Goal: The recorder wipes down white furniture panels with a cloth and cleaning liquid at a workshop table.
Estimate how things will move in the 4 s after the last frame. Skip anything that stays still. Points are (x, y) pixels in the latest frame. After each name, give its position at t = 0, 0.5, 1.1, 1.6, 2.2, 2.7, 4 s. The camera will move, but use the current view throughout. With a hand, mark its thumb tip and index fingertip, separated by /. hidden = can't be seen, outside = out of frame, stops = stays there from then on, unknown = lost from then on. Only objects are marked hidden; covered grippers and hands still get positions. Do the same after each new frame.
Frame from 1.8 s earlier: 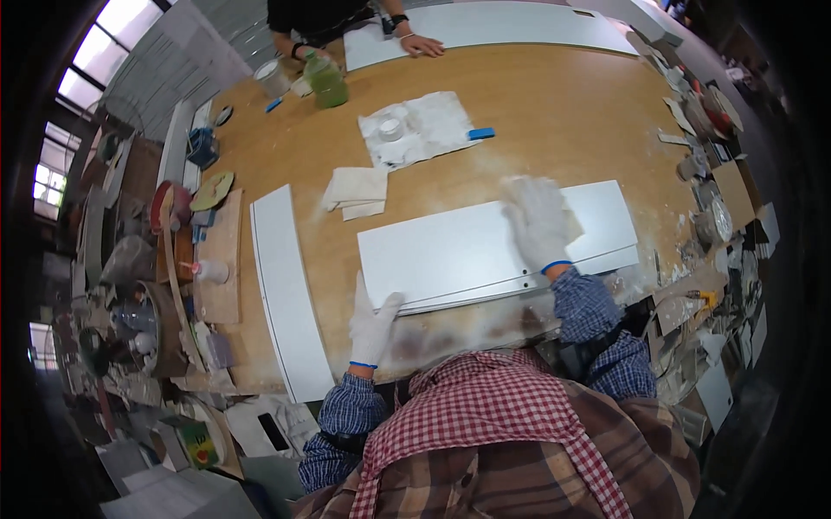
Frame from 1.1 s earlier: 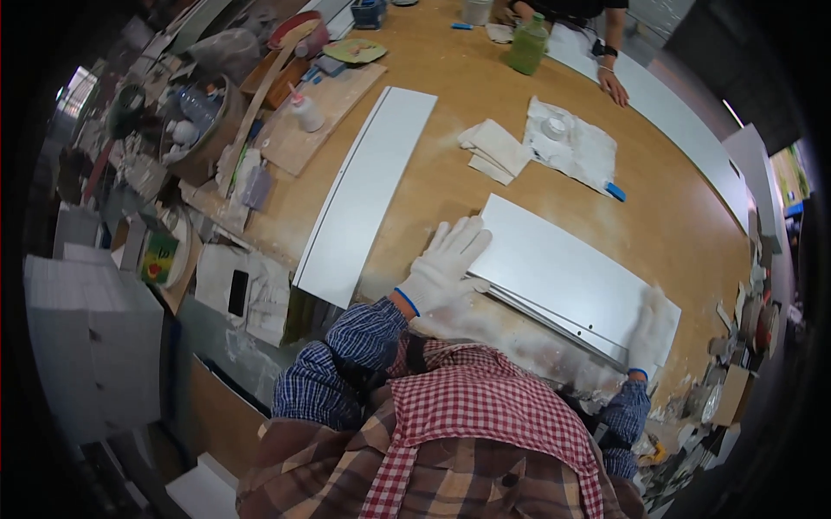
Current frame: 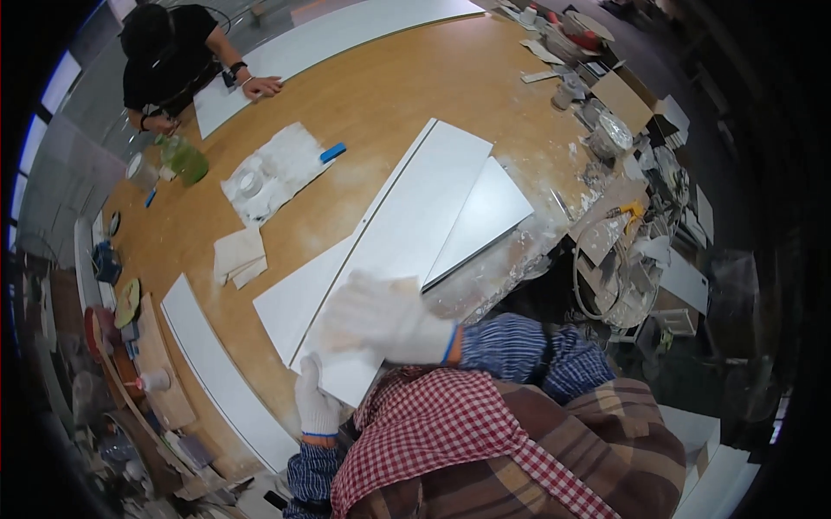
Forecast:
beige wiping cloth: (370, 309) (448, 149) (422, 195) (382, 233) (381, 332) (331, 380) (478, 155)
white grooved panel: (396, 247) (379, 266) (379, 270) (375, 287) (371, 299) (382, 265) (218, 378)
left hand: (303, 358)/(320, 346) (302, 377)/(313, 374) (299, 377)/(307, 368) (282, 377)/(313, 358) (273, 385)/(327, 350) (275, 393)/(315, 372) (280, 463)/(277, 442)
right hand: (363, 336)/(347, 322) (417, 169)/(412, 150) (388, 212)/(380, 196) (358, 255)/(344, 232) (400, 373)/(366, 371) (340, 422)/(323, 417) (495, 130)/(478, 131)

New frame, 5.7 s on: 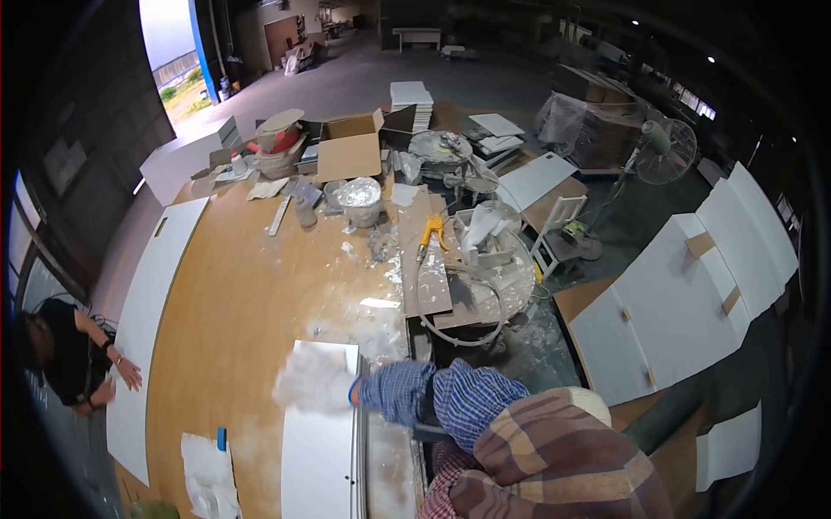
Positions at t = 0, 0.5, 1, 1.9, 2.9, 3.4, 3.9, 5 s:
beige wiping cloth: (309, 380) (322, 360) (330, 457) outside outside (340, 337) (388, 302) (308, 402)
white grooved panel: (321, 444) (321, 444) (321, 444) (321, 444) (321, 444) (321, 444) (357, 446) (361, 464)
right hand: (300, 406)/(282, 394) (312, 392)/(294, 381) (331, 486)/(312, 480) outside outside (330, 352)/(320, 334) (386, 298)/(385, 291) (300, 426)/(282, 416)

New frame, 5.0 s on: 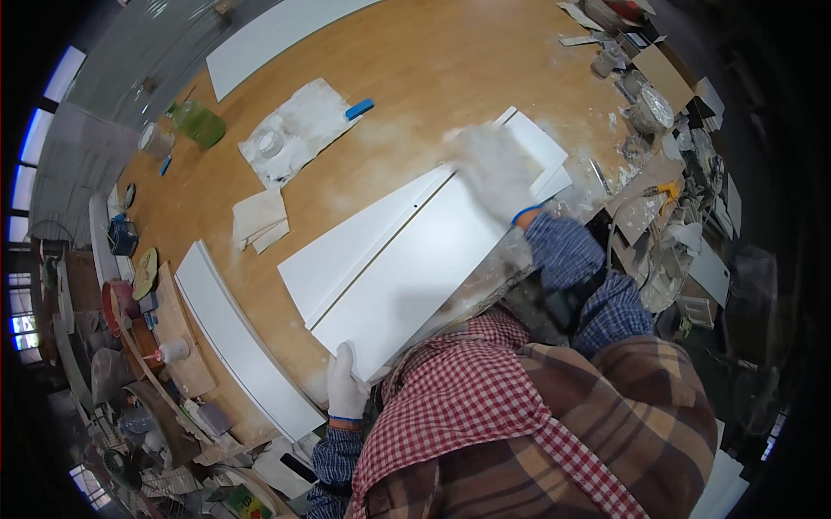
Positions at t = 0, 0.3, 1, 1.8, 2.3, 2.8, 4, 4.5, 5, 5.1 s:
beige wiping cloth: (491, 158) (428, 236) (351, 324) (391, 311) (355, 317) (502, 127) (483, 163) (523, 128) (353, 326) (387, 303)
white grooved panel: (435, 247) (439, 231) (431, 227) (427, 239) (426, 225) (412, 241) (419, 229) (416, 239) (418, 240) (423, 227)
left hand: (344, 344)/(356, 337) (329, 335)/(340, 327) (290, 348)/(331, 314) (292, 351)/(347, 308) (309, 338)/(340, 321) (324, 337)/(330, 326) (323, 337)/(335, 329) (343, 320)/(355, 308) (313, 332)/(337, 311) (327, 306)/(353, 279)
right hand: (458, 165)/(452, 142) (403, 275)/(385, 256) (357, 371)/(327, 364) (413, 347)/(370, 343) (351, 355)/(336, 349) (470, 134)/(463, 120) (449, 177)/(443, 154) (500, 125)/(494, 100) (374, 362)/(347, 362) (408, 340)/(377, 337)

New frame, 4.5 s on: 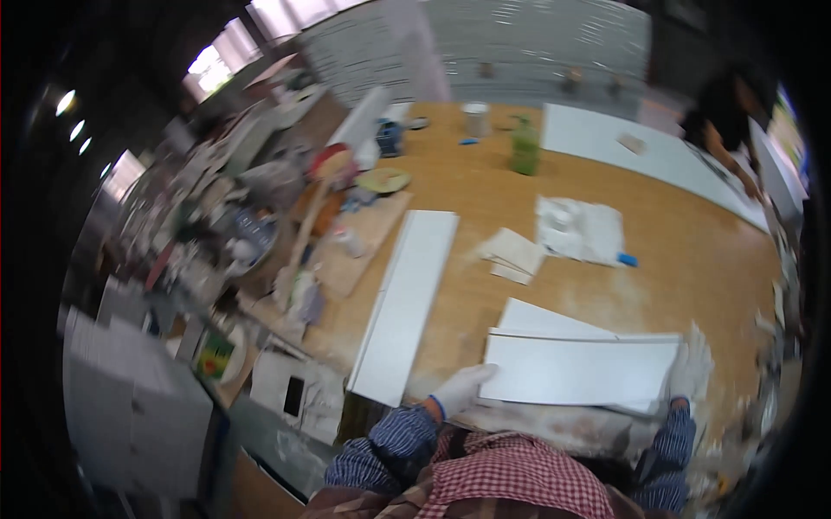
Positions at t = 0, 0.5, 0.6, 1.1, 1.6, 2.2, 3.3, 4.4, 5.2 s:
beige wiping cloth: (693, 359) (510, 380) (541, 388) (711, 376) (690, 379) (656, 368) (651, 382) (691, 372) (627, 356)
white grooved panel: (587, 370) (552, 417) (567, 393) (511, 390) (401, 314) (409, 313) (531, 303) stops
left hand: (490, 369)/(499, 371) (467, 354)/(502, 360) (493, 350)/(519, 353) (437, 374)/(449, 374) (359, 395)/(369, 386) (377, 390)/(382, 409) (489, 317)/(481, 298) (490, 319)/(485, 297) (481, 322)/(479, 303)
right hand: (684, 346)/(693, 326) (489, 413)/(475, 395) (521, 422)/(508, 402) (713, 361)/(710, 356) (692, 374)/(698, 365) (643, 373)/(657, 350) (626, 380)/(636, 362) (669, 366)/(682, 345) (614, 347)/(618, 340)

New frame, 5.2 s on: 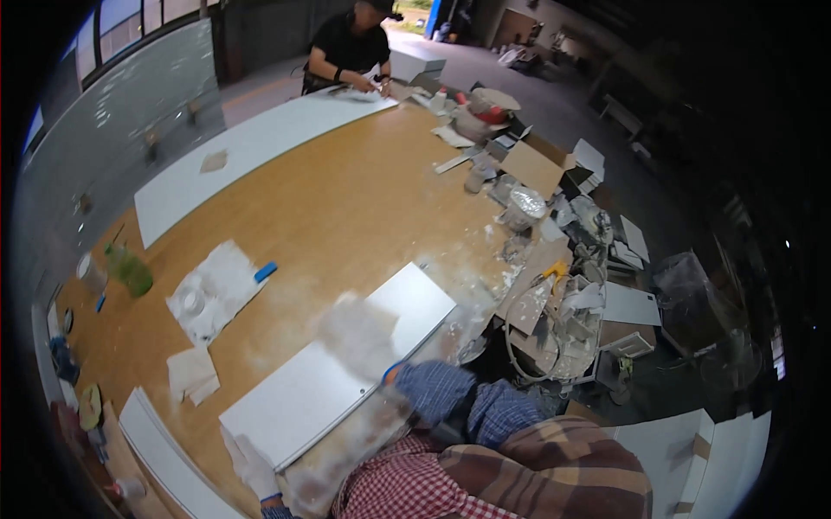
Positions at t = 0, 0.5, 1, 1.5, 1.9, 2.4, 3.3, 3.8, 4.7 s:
beige wiping cloth: (357, 328) (428, 278) (329, 379) (258, 405) (338, 385) (263, 471) (274, 413) (414, 280) (329, 429)
white grooved panel: (340, 370) (340, 370) (340, 370) (340, 370) (340, 370) (340, 370) (353, 352) (342, 363) (353, 368)
left hand: (240, 438)/(224, 424) (249, 431)/(232, 414) (266, 457)/(239, 444) (297, 446)/(247, 429) (301, 452)/(249, 432) (295, 476)/(264, 463) (294, 454)/(248, 441) (296, 461)/(269, 430) (255, 463)/(265, 457)
right hand: (338, 337)/(336, 328) (397, 282)/(398, 252) (315, 407)/(300, 398) (260, 441)/(234, 429) (350, 420)/(320, 410) (281, 503)/(255, 501) (270, 449)/(246, 442) (395, 293)/(385, 267) (331, 456)/(315, 448)

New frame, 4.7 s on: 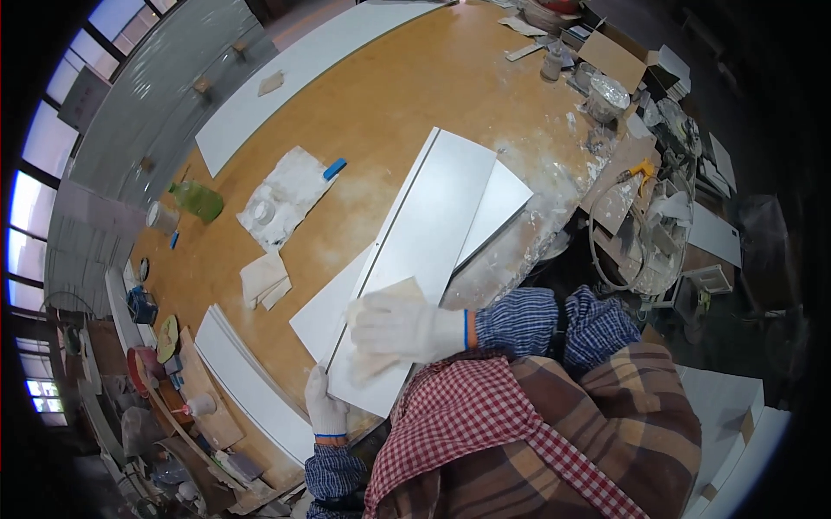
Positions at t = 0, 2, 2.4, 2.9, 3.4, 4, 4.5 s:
beige wiping cloth: (387, 324) (384, 270) (456, 182) (390, 311) (496, 266) (403, 224) (465, 250)
white grooved panel: (415, 259) (405, 278) (406, 285) (405, 280) (414, 279) (381, 141) (373, 262)
left hand: (316, 367)/(327, 359) (354, 368)/(360, 358) (352, 375)/(354, 362) (320, 370)/(349, 348) (344, 375)/(354, 368) (387, 349)/(375, 329) (271, 340)/(260, 299)
right hand: (388, 354)/(371, 345) (381, 296)/(361, 282) (437, 197)/(416, 176) (406, 347)/(378, 334) (511, 238)/(496, 244) (422, 188)/(402, 196) (440, 248)/(417, 241)

